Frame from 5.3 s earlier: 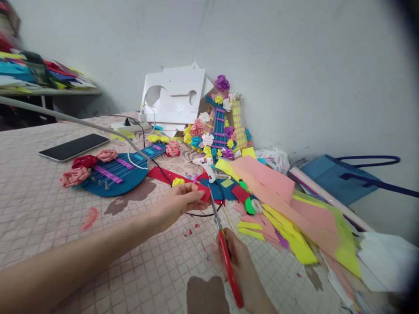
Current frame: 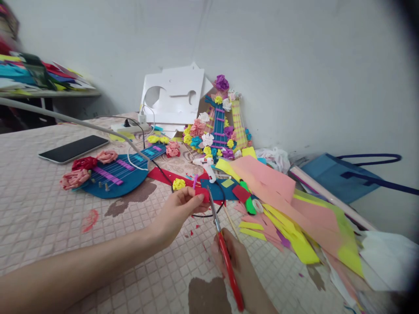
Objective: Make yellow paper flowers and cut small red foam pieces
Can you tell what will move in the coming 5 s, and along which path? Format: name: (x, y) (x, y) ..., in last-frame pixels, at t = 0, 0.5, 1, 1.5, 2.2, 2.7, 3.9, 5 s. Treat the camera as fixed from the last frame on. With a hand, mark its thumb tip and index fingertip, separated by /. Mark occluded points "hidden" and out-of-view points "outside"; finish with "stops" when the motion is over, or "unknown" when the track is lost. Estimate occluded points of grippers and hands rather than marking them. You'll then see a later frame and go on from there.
red and yellow handled scissors: (221, 239) (221, 239) (221, 239) (222, 238) (243, 230) (231, 239) (224, 243) (240, 230)
small red foam piece: (204, 195) (204, 196) (204, 196) (204, 196) (216, 228) (210, 212) (198, 205) (216, 231)
left hand: (206, 195)/(197, 201) (205, 195)/(197, 200) (206, 196)/(196, 200) (206, 195)/(196, 200) (222, 230)/(213, 234) (214, 213)/(207, 216) (201, 210)/(194, 203) (222, 237)/(210, 236)

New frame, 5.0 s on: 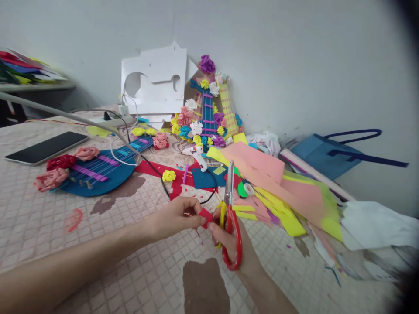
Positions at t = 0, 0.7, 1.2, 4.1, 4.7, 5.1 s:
red and yellow handled scissors: (229, 214) (228, 213) (233, 211) hidden (215, 223) (215, 224)
small red foam piece: (206, 217) (202, 222) (206, 223) (190, 181) (189, 182) (187, 183)
left hand: (211, 222)/(200, 222) (207, 224)/(201, 222) (211, 218)/(201, 221) (192, 178)/(186, 182) (191, 178)/(185, 182) (191, 180)/(182, 183)

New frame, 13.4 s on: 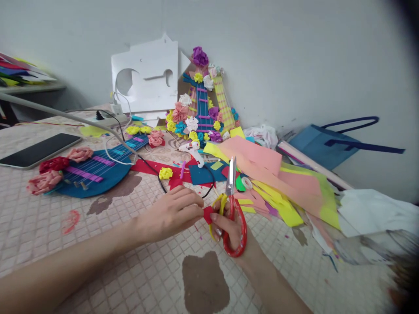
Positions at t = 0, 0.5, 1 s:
small red foam piece: (208, 214) (204, 214) (203, 222)
left hand: (198, 215)/(204, 219) (206, 212)/(198, 216) (204, 215)/(201, 218)

